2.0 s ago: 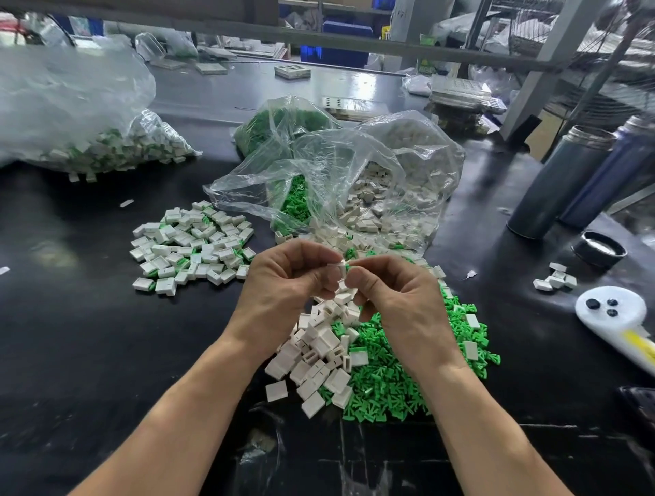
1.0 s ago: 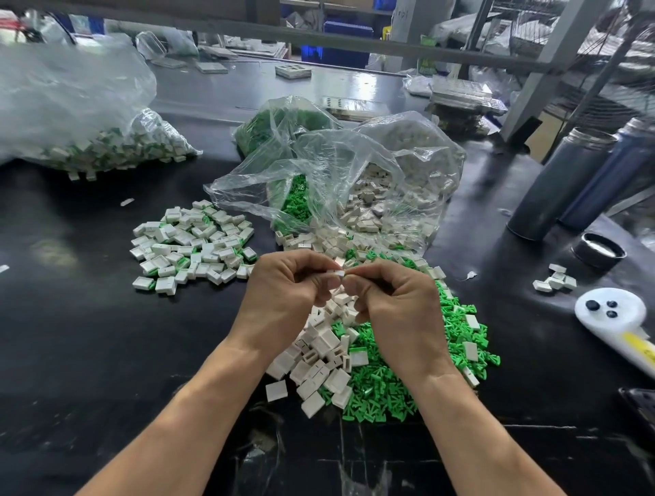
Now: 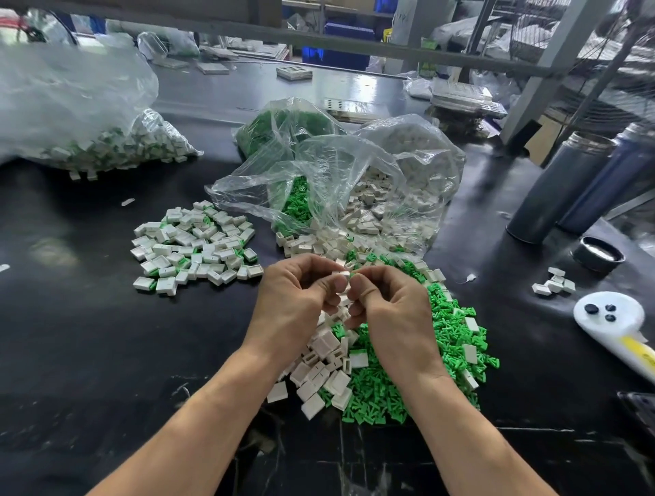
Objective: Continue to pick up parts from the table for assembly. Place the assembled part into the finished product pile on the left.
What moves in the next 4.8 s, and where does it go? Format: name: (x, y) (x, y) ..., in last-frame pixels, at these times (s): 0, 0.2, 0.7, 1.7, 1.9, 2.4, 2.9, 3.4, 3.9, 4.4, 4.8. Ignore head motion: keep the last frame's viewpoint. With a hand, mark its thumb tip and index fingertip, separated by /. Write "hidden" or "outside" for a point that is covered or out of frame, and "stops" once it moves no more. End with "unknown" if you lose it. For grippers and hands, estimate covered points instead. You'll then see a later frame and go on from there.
white plastic housing: (343, 274) (338, 269) (340, 272) (348, 270) (364, 281) (364, 283) (357, 271) (343, 272) (292, 266) hidden hidden
green plastic insert: (352, 273) (351, 266) (351, 275) (359, 271) (372, 283) (368, 277) (365, 270) (351, 264) (298, 267) hidden hidden
left hand: (341, 279)/(344, 274) (339, 280)/(349, 259) (335, 280)/(347, 266) (354, 277)/(355, 266) (365, 287)/(368, 280) (375, 286)/(374, 281) (364, 277)/(362, 270) (354, 279)/(347, 263) (301, 271)/(294, 263) (264, 259)/(255, 243) (298, 281)/(270, 297)
right hand: (353, 277)/(348, 281) (353, 270)/(348, 279) (352, 272)/(349, 288) (379, 247)/(356, 281) (377, 245)/(337, 284) (379, 254)/(336, 270) (388, 241)/(352, 277) (357, 262)/(353, 271) (364, 260)/(366, 269) (374, 252)/(370, 282) (383, 255)/(380, 281)

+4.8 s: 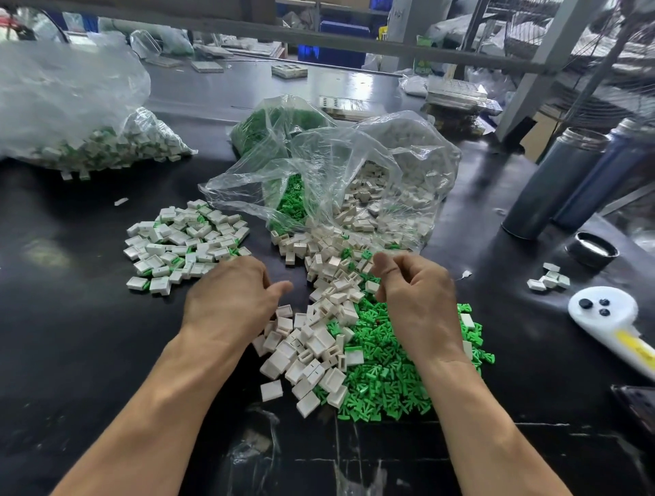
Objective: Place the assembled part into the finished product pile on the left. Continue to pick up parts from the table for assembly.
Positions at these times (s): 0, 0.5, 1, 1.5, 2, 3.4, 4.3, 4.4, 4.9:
white plastic housing: (285, 311) (302, 286) (303, 271) (314, 268) (327, 266) (341, 272) (338, 270) (334, 269) (330, 266)
green plastic insert: hidden hidden hidden hidden (353, 262) (349, 268) (344, 269) (341, 272) (339, 275)
left hand: (293, 279)/(265, 296) (301, 277)/(307, 278) (287, 273)/(306, 266) (291, 278)/(287, 269) (333, 273)/(327, 258) (345, 278)/(343, 266) (342, 275)/(338, 267) (340, 272)/(337, 262) (331, 275)/(333, 258)
right hand: (378, 252)/(375, 279) (392, 278)/(390, 268) (375, 285)/(373, 281) (377, 282)/(380, 289) (354, 267)/(354, 253) (355, 260)/(356, 258) (348, 265)/(351, 263) (347, 266)/(349, 266) (338, 280)/(341, 282)

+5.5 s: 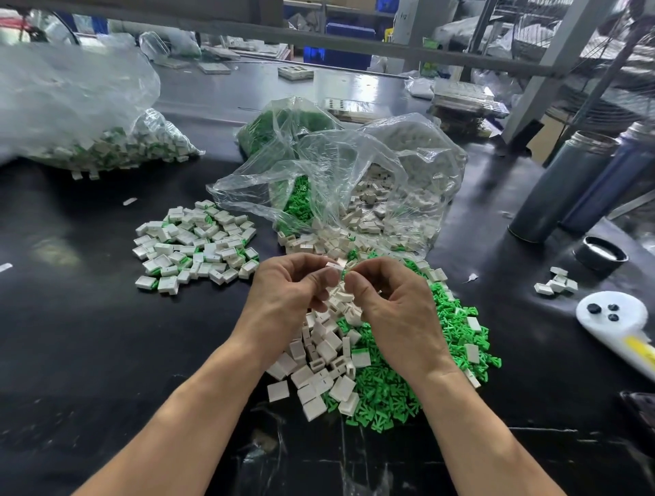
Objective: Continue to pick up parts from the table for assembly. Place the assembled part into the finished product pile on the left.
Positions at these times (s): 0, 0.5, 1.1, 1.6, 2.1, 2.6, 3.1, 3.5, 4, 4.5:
white plastic housing: (334, 266) (338, 268) (340, 275) (344, 271) (370, 281) (371, 281) (369, 280) (359, 270) (344, 272) hidden
green plastic insert: (343, 272) hidden hidden (354, 273) (378, 282) (377, 279) (371, 273) (367, 269) hidden hidden
left hand: (337, 272)/(337, 272) (344, 277)/(345, 275) (341, 283)/(346, 280) (345, 277)/(349, 268) (375, 288)/(375, 282) (377, 287)/(373, 282) (376, 285)/(374, 282) (364, 275)/(361, 270) (359, 280)/(352, 265) (295, 271)/(287, 264)
right hand: (346, 276)/(348, 276) (346, 274)/(350, 278) (348, 285)/(347, 287) (372, 250)/(356, 276) (384, 248)/(341, 270) (384, 251)/(342, 260) (385, 251)/(339, 271) (391, 238)/(351, 279) (355, 262)/(351, 272) (371, 256)/(367, 274)

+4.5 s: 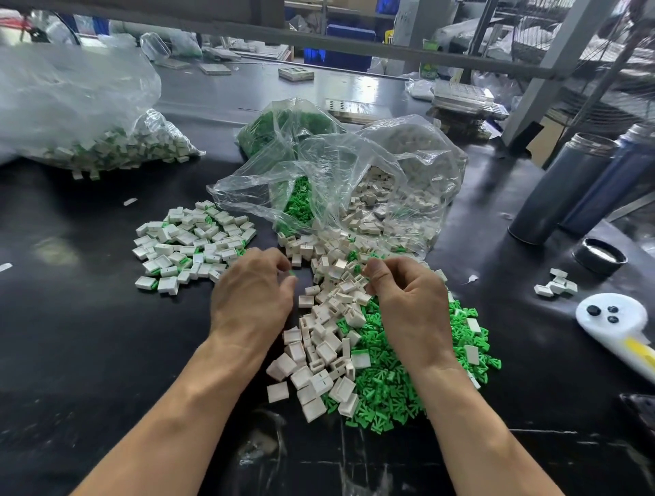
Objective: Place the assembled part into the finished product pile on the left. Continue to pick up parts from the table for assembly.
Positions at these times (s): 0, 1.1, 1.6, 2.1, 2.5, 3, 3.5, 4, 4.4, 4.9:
white plastic housing: (306, 301) hidden hidden (309, 293) (314, 272) (329, 262) (334, 270) stops
green plastic insert: hidden hidden hidden hidden hidden (352, 262) (348, 269) (350, 267) (344, 276) (343, 270)
left hand: (295, 271)/(287, 265) (314, 299)/(305, 300) (315, 299)/(305, 295) (313, 290)/(304, 287) (318, 274)/(309, 263) (328, 265)/(325, 252) (331, 274)/(333, 259) (338, 283)/(342, 260) (335, 281)/(340, 258) (340, 275)/(341, 253)
right hand: (371, 257)/(367, 274) (397, 261)/(399, 284) (385, 293)/(399, 304) (365, 296)/(373, 298) (381, 278)/(379, 283) (360, 265)/(358, 266) (357, 269)/(356, 267) (358, 266)/(356, 264) (350, 273)/(349, 270) (345, 274)/(345, 269)

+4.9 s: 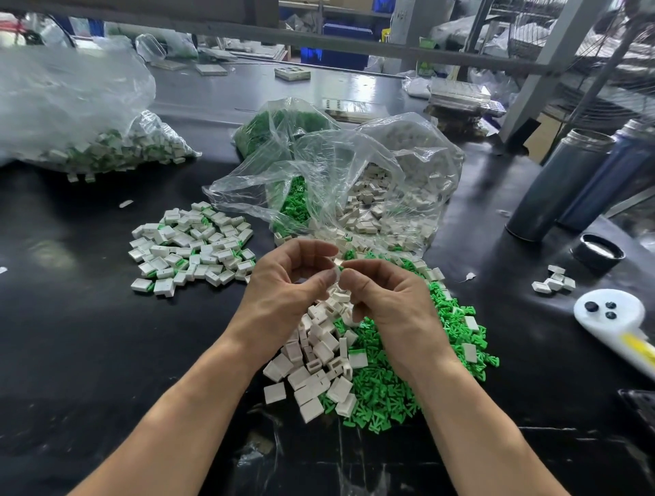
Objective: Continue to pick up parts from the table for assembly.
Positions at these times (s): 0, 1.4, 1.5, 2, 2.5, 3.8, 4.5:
white plastic housing: (334, 268) (338, 277) (338, 280) (338, 286) (335, 268) (368, 286) (367, 284)
left hand: (336, 274)/(336, 253) (334, 284)/(336, 280) (333, 286)/(337, 282) (336, 295)/(339, 291) (334, 275)/(333, 273) (374, 292)/(370, 285) (374, 289)/(374, 284)
right hand: (341, 274)/(341, 269) (343, 286)/(344, 282) (343, 287)/(342, 283) (344, 293)/(341, 291) (360, 263)/(345, 265) (376, 253)/(338, 262) (375, 254)/(339, 266)

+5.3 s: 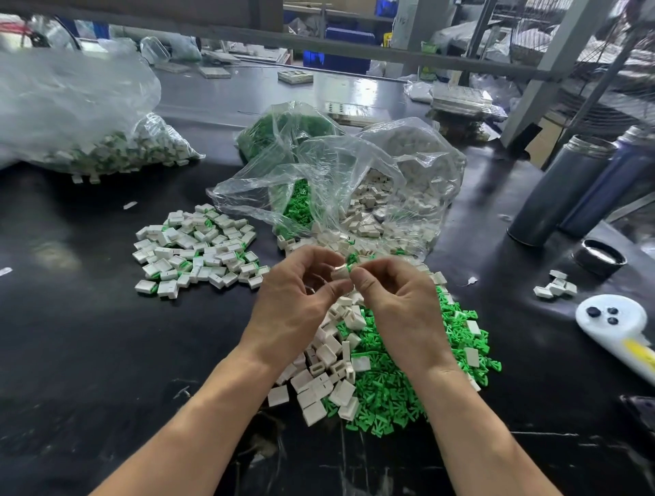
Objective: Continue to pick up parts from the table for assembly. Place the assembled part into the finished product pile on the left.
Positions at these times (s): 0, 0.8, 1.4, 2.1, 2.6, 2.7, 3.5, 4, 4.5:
white plastic housing: hidden (313, 293) (312, 293) (314, 275) (324, 268) (325, 267) (343, 279) stops
left hand: (351, 284)/(344, 264) (265, 265)/(257, 259) (315, 292)/(309, 281) (319, 283)/(320, 264) (324, 273)/(328, 268) (323, 273)/(327, 266) (349, 285)/(339, 279) (342, 287)/(351, 273) (346, 287)/(350, 277)
right hand: (353, 270)/(351, 273) (385, 252)/(377, 281) (392, 279)/(390, 285) (384, 300)/(387, 300) (377, 302)/(376, 301) (378, 301)/(377, 302) (366, 276)/(360, 266) (357, 276)/(356, 268) (356, 271)/(358, 268)

